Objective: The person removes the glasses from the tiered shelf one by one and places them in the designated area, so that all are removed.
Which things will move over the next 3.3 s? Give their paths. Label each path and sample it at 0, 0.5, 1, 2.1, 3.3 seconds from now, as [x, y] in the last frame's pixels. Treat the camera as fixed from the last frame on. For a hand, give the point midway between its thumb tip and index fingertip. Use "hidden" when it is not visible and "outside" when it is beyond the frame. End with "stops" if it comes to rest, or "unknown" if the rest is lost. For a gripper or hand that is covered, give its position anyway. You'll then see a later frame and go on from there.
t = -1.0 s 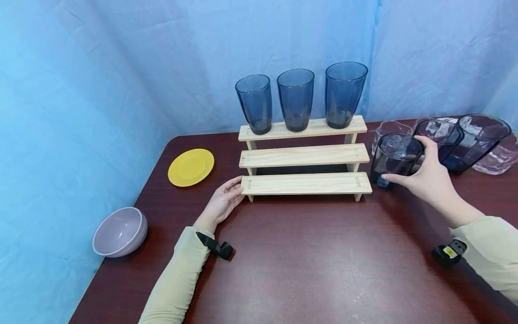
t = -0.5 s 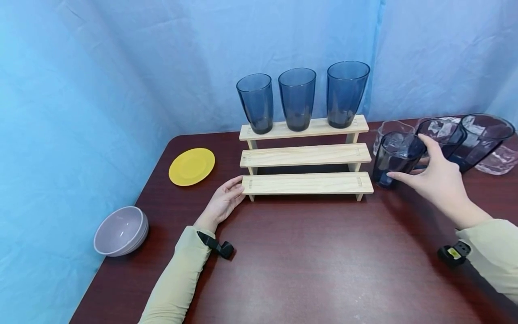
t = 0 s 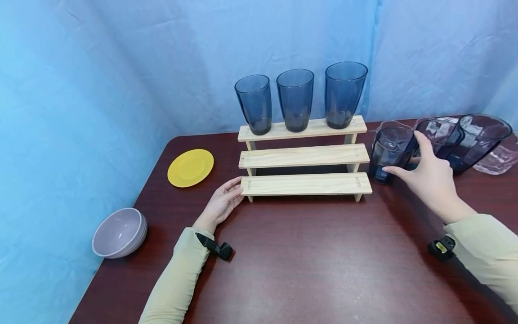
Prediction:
right hand: [403, 148] [402, 145] [402, 144] [391, 115] unknown

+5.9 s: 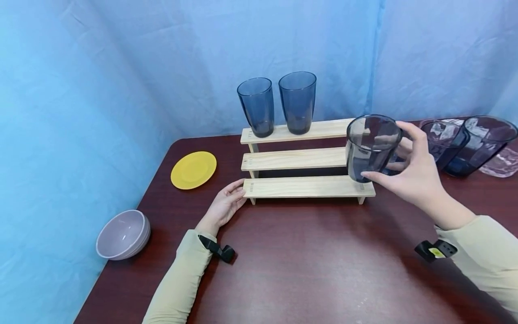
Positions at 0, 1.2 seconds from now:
dark blue translucent glass: [370, 148] [429, 175]
right hand: [384, 151] [444, 175]

